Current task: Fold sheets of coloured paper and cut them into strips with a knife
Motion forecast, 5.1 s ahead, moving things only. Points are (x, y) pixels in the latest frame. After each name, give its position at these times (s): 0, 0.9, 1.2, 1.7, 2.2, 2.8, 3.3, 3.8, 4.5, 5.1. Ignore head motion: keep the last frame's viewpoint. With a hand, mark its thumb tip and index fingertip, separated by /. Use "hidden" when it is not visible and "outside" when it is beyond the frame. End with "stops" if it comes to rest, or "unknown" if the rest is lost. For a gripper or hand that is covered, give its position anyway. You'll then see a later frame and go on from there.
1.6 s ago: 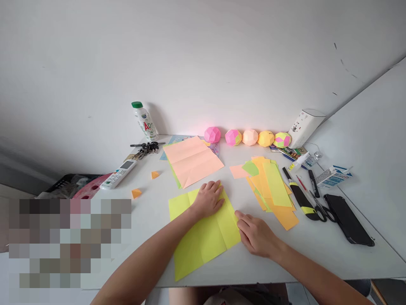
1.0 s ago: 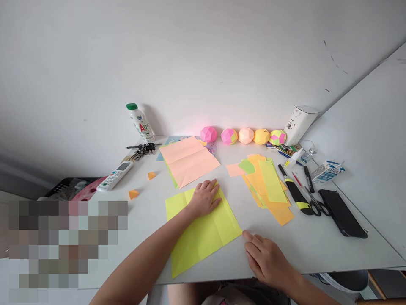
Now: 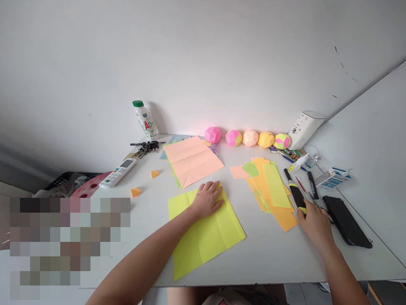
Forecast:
black and yellow utility knife: (298, 196) (270, 259) (275, 263) (271, 264) (271, 262) (268, 252) (263, 241) (258, 231) (260, 234) (261, 234)
left hand: (222, 200)/(223, 190) (219, 198)/(222, 196) (231, 209)/(223, 198) (235, 212)/(225, 197) (235, 213)/(223, 196) (235, 212)/(223, 196) (236, 212)/(223, 196) (236, 212)/(224, 196) (229, 207)/(224, 193) (229, 208)/(225, 193)
right hand: (301, 207)/(303, 201) (295, 283)/(282, 260) (297, 288)/(283, 267) (295, 295)/(276, 271) (297, 291)/(277, 268) (289, 273)/(271, 253) (283, 260)/(265, 243) (276, 247)/(260, 233) stops

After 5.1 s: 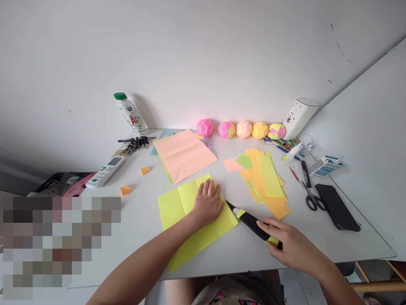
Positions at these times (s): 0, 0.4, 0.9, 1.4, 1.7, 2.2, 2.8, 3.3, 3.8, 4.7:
black and yellow utility knife: (253, 225) (255, 227) (253, 221) (251, 217) (250, 217) (247, 212) (242, 204) (236, 196) (234, 194) (259, 171)
right hand: (271, 239)/(255, 223) (274, 241)/(259, 225) (272, 234)/(256, 219) (267, 230)/(252, 215) (267, 229)/(252, 215) (263, 223)/(249, 211) (257, 214)/(243, 203) (250, 207)/(238, 197) (247, 202)/(235, 192) (268, 183)/(262, 172)

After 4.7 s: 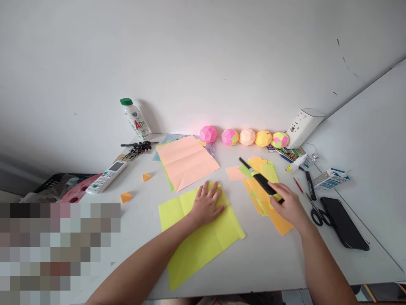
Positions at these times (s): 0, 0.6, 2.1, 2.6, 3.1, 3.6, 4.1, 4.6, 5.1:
large yellow paper sheet: (199, 234) (197, 233) (198, 231) (214, 232) (216, 231) (210, 237) (208, 238) (207, 236) (206, 227)
black and yellow utility knife: (263, 182) (280, 185) stops
thin yellow paper strip: (233, 214) (255, 199) stops
left hand: (225, 206)/(221, 190) (211, 196)/(215, 191) (194, 187)/(193, 183) (223, 246)/(215, 204) (224, 245)/(217, 204) (218, 227)/(216, 203) (205, 197)/(210, 190) (220, 212)/(219, 196) (216, 205)/(214, 190)
right hand: (272, 195)/(265, 183) (245, 211)/(237, 199) (245, 207)/(238, 207) (242, 210)/(241, 204) (244, 207)/(242, 210) (227, 236)/(221, 211) (224, 243)/(217, 221) (231, 250)/(228, 246) (254, 226)/(250, 230)

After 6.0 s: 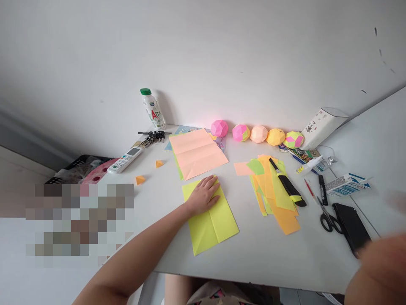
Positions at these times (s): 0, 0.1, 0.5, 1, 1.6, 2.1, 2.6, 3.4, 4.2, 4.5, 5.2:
black and yellow utility knife: (288, 185) (288, 185) (287, 184) (283, 190) (262, 262) (265, 255) (263, 263) (261, 268) (263, 267) (259, 256) (259, 251)
left hand: (219, 196)/(220, 185) (218, 194)/(220, 185) (222, 206)/(229, 197) (218, 239)/(232, 211) (223, 211)/(231, 208) (224, 214)/(228, 204) (228, 212)/(226, 205) (233, 216)/(224, 191) (234, 218)/(225, 191) unknown

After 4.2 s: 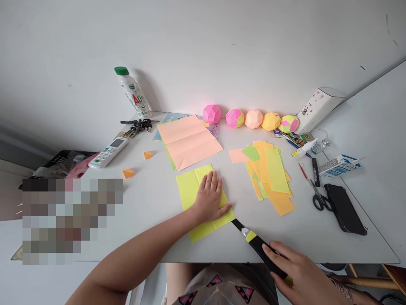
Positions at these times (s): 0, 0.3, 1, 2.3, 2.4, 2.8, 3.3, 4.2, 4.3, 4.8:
large yellow paper sheet: (204, 203) (204, 203) (204, 203) (206, 211) (205, 212) (206, 211) (206, 212) (207, 211) (207, 211) (210, 210)
black and yellow utility knife: (259, 247) (257, 238) (256, 233) (250, 218) (248, 215) (248, 214) (242, 203) (236, 180) (253, 173) (295, 172)
right hand: (278, 267)/(260, 246) (273, 254)/(255, 236) (271, 249)/(254, 231) (265, 232)/(248, 216) (262, 228)/(247, 212) (263, 229)/(248, 213) (257, 215)/(243, 202) (246, 192)/(236, 181) (261, 187)/(253, 173) (295, 179)/(292, 173)

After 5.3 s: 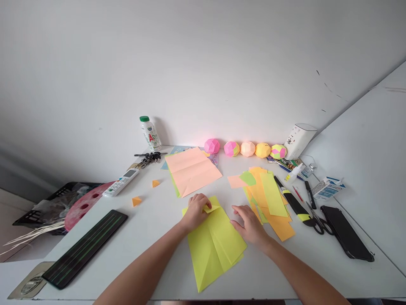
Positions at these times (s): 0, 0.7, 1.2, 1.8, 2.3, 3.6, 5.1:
large yellow paper sheet: (213, 243) (214, 242) (221, 238) (225, 237) (213, 245) (220, 241) (219, 229)
black and yellow utility knife: (295, 204) (295, 204) (295, 204) (295, 204) (295, 204) (295, 204) (293, 255)
wide yellow paper strip: (230, 233) (265, 194) (269, 195) stops
left hand: (210, 209)/(209, 208) (213, 224)/(216, 200) (219, 217)/(216, 200) (221, 230)/(216, 194) (204, 198)/(202, 189) (218, 216)/(220, 202) (222, 248)/(232, 231)
right hand: (234, 220)/(231, 209) (273, 195)/(271, 192) (234, 226)/(236, 222) (237, 214)/(240, 225) (220, 257)/(215, 231) (230, 247)/(219, 236) (311, 267)/(300, 251)

